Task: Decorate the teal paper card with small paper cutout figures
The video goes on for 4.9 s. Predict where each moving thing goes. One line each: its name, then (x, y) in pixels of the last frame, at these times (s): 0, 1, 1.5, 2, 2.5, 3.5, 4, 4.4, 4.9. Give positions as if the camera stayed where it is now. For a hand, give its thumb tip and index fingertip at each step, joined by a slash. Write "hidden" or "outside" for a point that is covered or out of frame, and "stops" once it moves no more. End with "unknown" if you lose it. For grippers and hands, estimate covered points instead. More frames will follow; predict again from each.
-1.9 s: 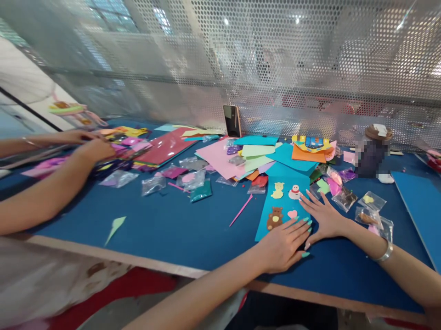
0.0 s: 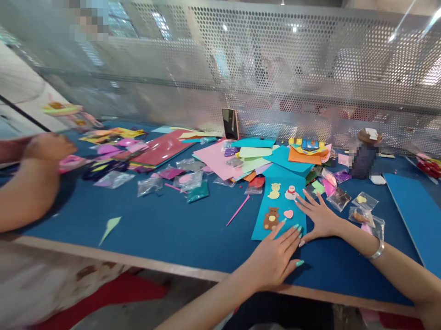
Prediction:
left hand: (300, 261)/(304, 237) (294, 246)/(303, 234) (292, 233)/(298, 227) (294, 238)/(294, 227) (294, 244)/(293, 216) (291, 246)/(293, 226) (290, 245)/(293, 226) (290, 245)/(293, 226) (297, 213)/(301, 190)

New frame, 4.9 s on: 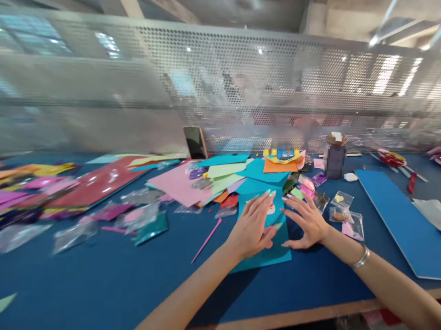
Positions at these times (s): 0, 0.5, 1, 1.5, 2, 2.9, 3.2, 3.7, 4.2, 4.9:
left hand: (276, 226)/(277, 200) (283, 245)/(291, 228) (276, 228)/(282, 217) unknown
right hand: (287, 247)/(280, 211) (254, 291)/(237, 263) (270, 245)/(263, 214) (263, 258)/(246, 241) (267, 259)/(252, 242) (268, 260)/(282, 241) (271, 264)/(286, 243) (270, 267)/(286, 243) stops

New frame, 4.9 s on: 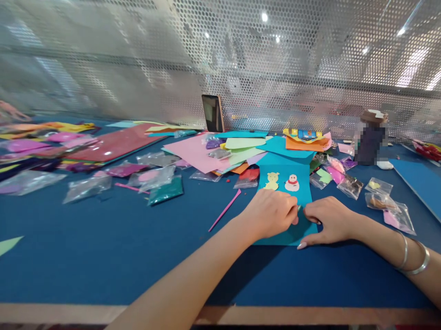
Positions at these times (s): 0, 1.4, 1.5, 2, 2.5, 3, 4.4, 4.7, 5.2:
left hand: (294, 208)/(286, 216) (301, 215)/(291, 218) (303, 214)/(294, 211) (302, 208)/(303, 192) (300, 207)/(303, 194) (300, 206)/(300, 201) (309, 220)/(313, 217) (305, 217)/(305, 219) (306, 211)/(299, 211)
right hand: (299, 249)/(317, 224) (305, 214)/(305, 218) (306, 210)/(305, 216) (305, 197)/(302, 206) (303, 200)/(303, 210) (302, 204)/(301, 210) (301, 205)/(303, 210) (301, 205)/(303, 210) (304, 202)/(301, 209)

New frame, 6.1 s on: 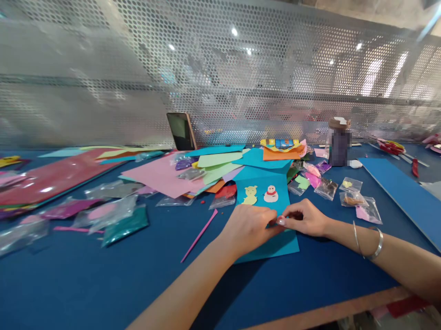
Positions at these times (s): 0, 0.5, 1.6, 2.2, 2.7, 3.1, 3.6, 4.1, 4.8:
left hand: (286, 223)/(269, 227) (281, 215)/(278, 206) (269, 210)/(278, 208) (272, 213)/(281, 210) (278, 217)/(282, 210) (278, 214)/(281, 211) (279, 214)/(278, 209) (280, 215)/(282, 210) (279, 217)/(282, 210)
right hand: (279, 223)/(282, 228) (282, 208)/(284, 215) (282, 213)/(280, 215) (282, 213)/(282, 217) (282, 214)/(281, 218) (282, 214)/(278, 217) (282, 213)/(279, 217) (281, 215)/(276, 220) (282, 214)/(279, 218)

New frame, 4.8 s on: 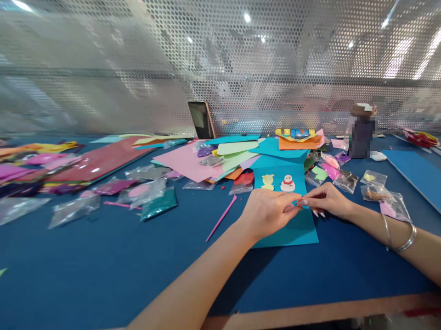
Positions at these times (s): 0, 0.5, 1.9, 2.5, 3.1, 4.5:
right hand: (301, 203)/(297, 206) (301, 202)/(296, 206) (301, 201)/(295, 206) (301, 200)/(297, 207) (301, 202)/(298, 209) (301, 196)/(306, 210)

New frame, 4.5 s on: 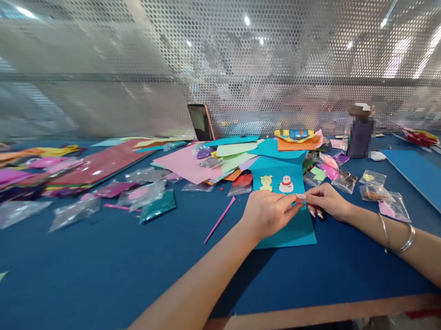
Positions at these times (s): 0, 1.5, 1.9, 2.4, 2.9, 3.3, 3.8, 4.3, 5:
left hand: (301, 202)/(297, 201) (301, 202)/(297, 201) (300, 203)/(294, 196) (296, 205)/(299, 191) (297, 202)/(300, 195) (299, 207)/(303, 196) (300, 204)/(301, 199) (301, 202)/(300, 190) (302, 201)/(299, 193)
right hand: (299, 197)/(304, 211) (298, 200)/(300, 209) (298, 201)/(301, 211) (298, 204)/(302, 212) (298, 202)/(302, 212) (299, 201)/(304, 211) (300, 203)/(298, 207) (299, 198)/(298, 204) (301, 196)/(299, 203)

